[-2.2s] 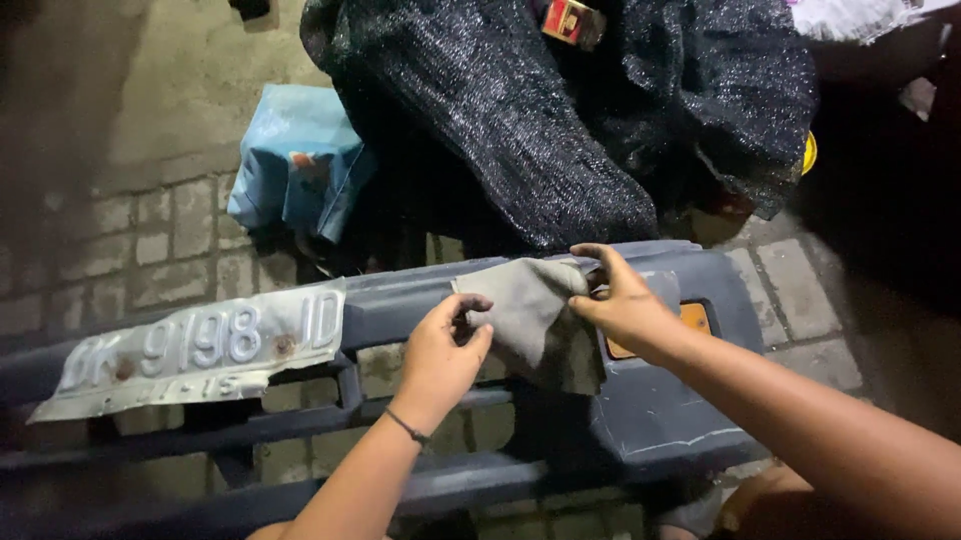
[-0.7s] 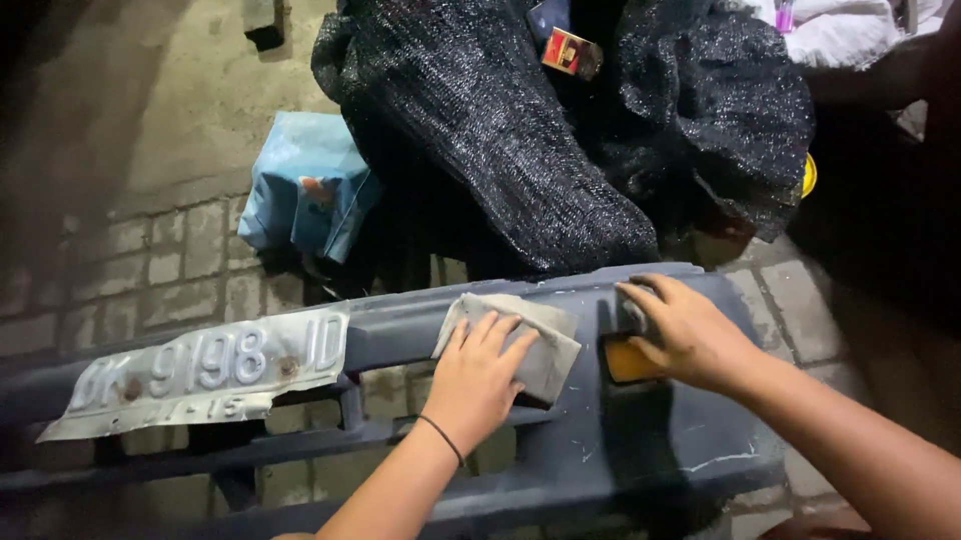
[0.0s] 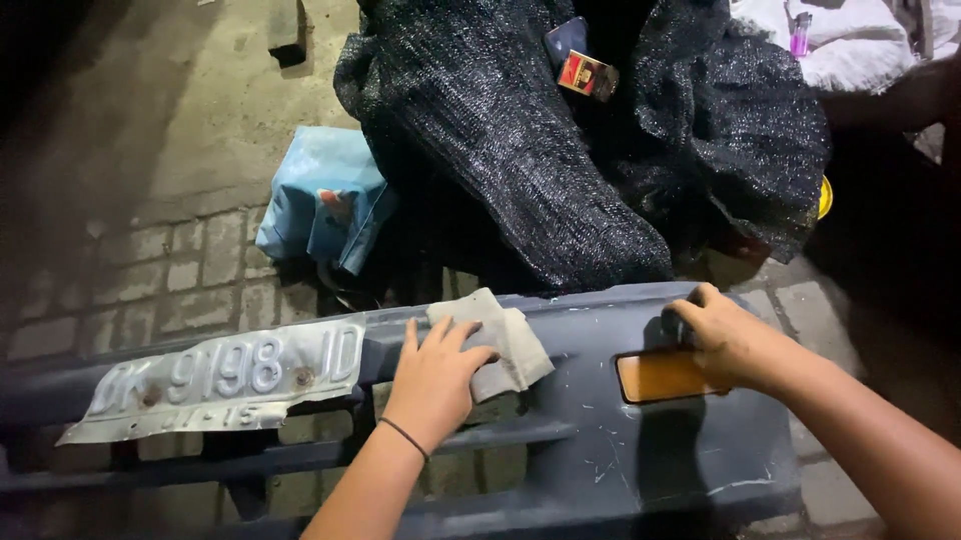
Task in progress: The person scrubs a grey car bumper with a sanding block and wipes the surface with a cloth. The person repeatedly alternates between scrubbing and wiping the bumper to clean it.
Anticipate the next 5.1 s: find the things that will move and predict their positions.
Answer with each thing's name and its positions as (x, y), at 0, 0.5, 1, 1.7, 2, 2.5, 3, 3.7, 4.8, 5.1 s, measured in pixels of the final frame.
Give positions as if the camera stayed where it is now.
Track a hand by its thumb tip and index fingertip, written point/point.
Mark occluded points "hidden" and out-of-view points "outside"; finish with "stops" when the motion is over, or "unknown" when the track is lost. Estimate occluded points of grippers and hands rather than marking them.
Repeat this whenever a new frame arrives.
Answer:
yellow-brown sanding block: (679, 322) (622, 319) (564, 360) (615, 321) (613, 314) (594, 318) (579, 341) (621, 306) (634, 301) (622, 303)
left hand: (456, 373)/(494, 357) (504, 358)/(530, 316) (538, 358)/(541, 351) (508, 405)/(509, 321) (509, 400)/(511, 322) (505, 393)/(512, 322) (504, 394)/(513, 324) (501, 393)/(510, 323) (498, 400)/(506, 320) (499, 394)/(486, 314)
right hand: (704, 358)/(675, 314) (640, 320)/(622, 305) (590, 387)/(564, 342) (607, 346)/(586, 305) (602, 346)/(587, 302) (606, 355)/(574, 315) (617, 396)/(556, 344) (624, 340)/(597, 304) (616, 320)/(610, 298) (611, 330)/(602, 305)

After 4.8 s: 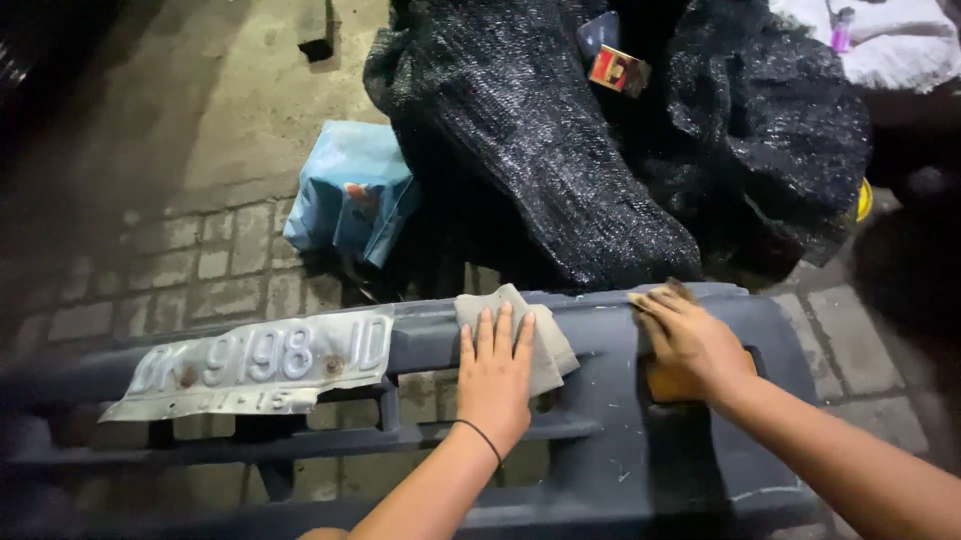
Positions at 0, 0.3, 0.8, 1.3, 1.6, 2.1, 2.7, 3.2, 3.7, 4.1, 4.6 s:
grey cloth: (515, 337) (514, 334) (527, 335) (541, 337) stops
yellow-brown sanding block: (659, 301) (648, 303) (626, 316) (634, 306) (637, 308) (648, 303) (645, 307) (654, 304) (633, 308) (640, 317) (650, 308)
left hand: (518, 396)/(529, 317) (520, 390)/(509, 310) (530, 394)/(529, 319) (533, 395)/(544, 317) (532, 393)/(546, 323) (531, 398)/(549, 326) (543, 399)/(549, 324) (536, 377)/(558, 319) (539, 395)/(552, 324) (536, 387)/(547, 325) (535, 384)/(547, 325)
right hand: (641, 320)/(634, 298) (635, 330)/(627, 305) (628, 350)/(604, 325) (626, 342)/(613, 311) (632, 339)/(619, 313) (636, 334)/(626, 300) (646, 341)/(622, 311) (647, 341)/(632, 304) (631, 344)/(611, 318) (633, 345)/(618, 320) (631, 340)/(627, 307)

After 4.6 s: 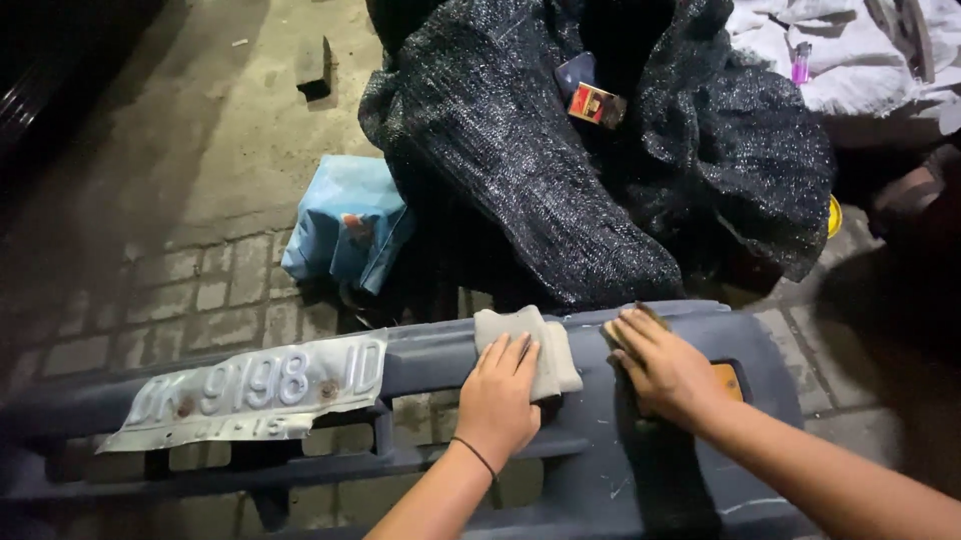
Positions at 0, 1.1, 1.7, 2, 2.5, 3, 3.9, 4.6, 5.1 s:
grey cloth: (527, 351) (530, 358) (529, 356) (529, 355) (531, 357) (533, 356) (582, 364) (484, 360) (615, 382)
yellow-brown sanding block: (634, 324) (640, 329) (642, 321) (634, 328) (650, 325) (633, 327) (712, 318) (588, 353) (692, 310)
left hand: (525, 402)/(536, 344) (519, 389)/(532, 336) (520, 401)/(536, 345) (521, 399)/(538, 343) (526, 397)/(541, 344) (530, 399)/(545, 345) (577, 411)/(600, 363) (477, 406)/(484, 346) (610, 441)/(636, 389)
right hand: (617, 356)/(612, 324) (618, 375)/(620, 325) (635, 353)/(622, 322) (630, 361)/(612, 333) (645, 361)/(631, 331) (633, 356)/(611, 334) (698, 332)/(696, 313) (594, 393)/(569, 365) (677, 332)/(668, 308)

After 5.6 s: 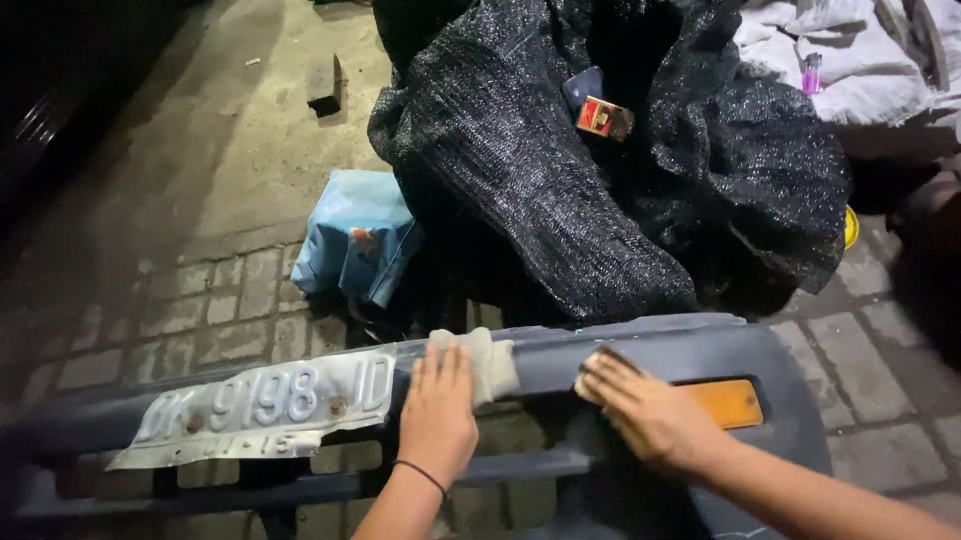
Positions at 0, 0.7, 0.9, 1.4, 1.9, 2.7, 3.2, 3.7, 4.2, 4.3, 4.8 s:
grey cloth: (471, 366) (614, 388) (603, 374) (493, 369) (530, 369) (529, 378) (528, 379) (536, 381) (531, 382) (532, 383) (511, 347)
yellow-brown sanding block: (605, 369) (696, 322) (675, 332) (624, 347) (635, 345) stops
left hand: (454, 406)/(462, 349) (614, 443)/(632, 393) (577, 415)/(595, 375) (481, 406)/(501, 355) (581, 476)/(583, 394) (506, 389)/(497, 335) (525, 384)/(511, 345) (541, 370)/(522, 338) (494, 364)/(473, 321) (496, 364)/(482, 316) (486, 355)/(492, 300)
right hand: (605, 413)/(578, 384) (682, 346)/(671, 319) (665, 363)/(654, 332) (615, 385)/(600, 348) (628, 385)/(607, 348) stops

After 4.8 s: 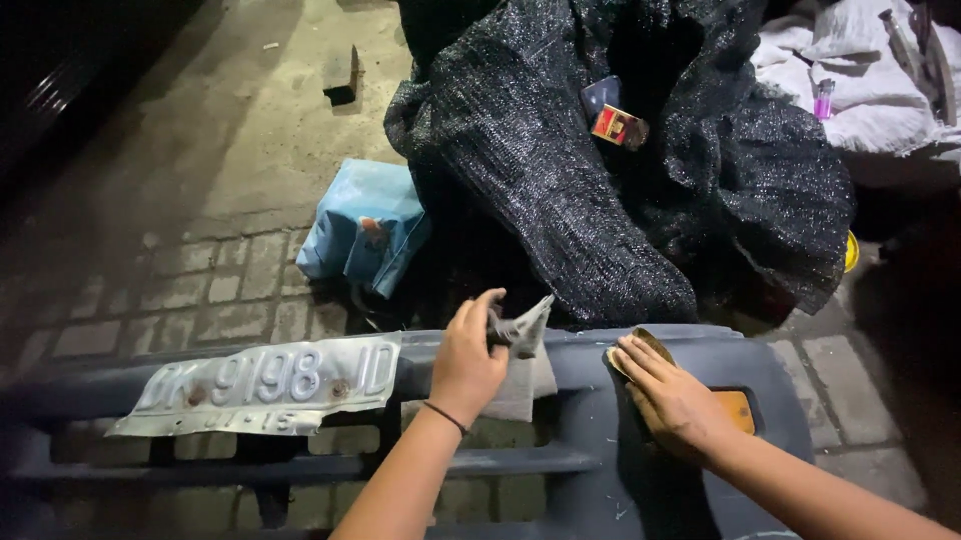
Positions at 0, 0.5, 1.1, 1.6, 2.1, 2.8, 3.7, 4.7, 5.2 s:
grey cloth: (518, 342) (523, 359) (517, 369) (527, 371) (537, 356) (539, 350) (546, 354) (596, 379) (521, 361)
yellow-brown sanding block: (637, 351) (638, 352) (636, 351) (637, 350) (637, 351) (635, 350) (648, 334) (676, 327) (613, 356)
left hand: (493, 348)/(502, 294) (477, 366)/(504, 342) (466, 385)/(492, 378) (506, 373)/(506, 350) (522, 372)/(517, 313) (540, 382)/(546, 332) (544, 384)/(559, 356) (580, 434)/(610, 369) (503, 402)/(526, 345)
right hand: (629, 390)/(612, 351) (629, 391)/(612, 354) (627, 390)/(611, 351) (628, 389)/(612, 351) (628, 390)/(611, 351) (624, 385)/(610, 349) (633, 358)/(625, 332) (666, 355)/(652, 326) (606, 396)/(585, 362)

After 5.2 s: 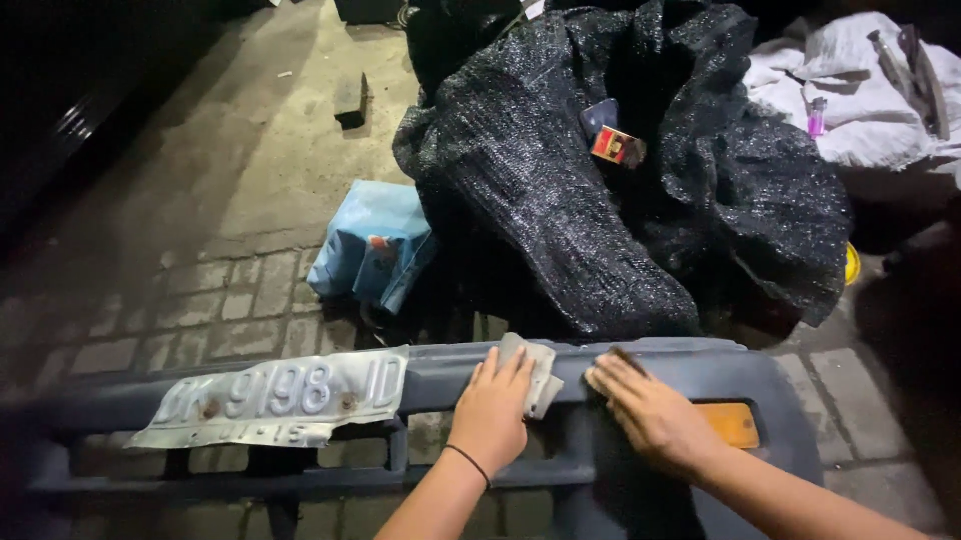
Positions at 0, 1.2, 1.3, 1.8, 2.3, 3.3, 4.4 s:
grey cloth: (526, 374) (529, 370) (527, 369) (546, 367) (520, 373) (585, 377) (569, 373)
yellow-brown sanding block: (616, 369) (651, 354) (619, 366) (670, 334) (669, 348) (683, 344) (671, 351)
left hand: (508, 415)/(530, 358) (503, 409)/(527, 353) (505, 406)/(525, 349) (550, 409)/(549, 352) (522, 409)/(517, 356) (591, 403)/(596, 369) (559, 406)/(575, 367)
right hand: (610, 409)/(588, 375) (637, 387)/(628, 355) (615, 406)/(595, 370) (661, 368)/(644, 335) (657, 379)/(643, 348) (670, 374)/(659, 341) (658, 382)/(649, 350)

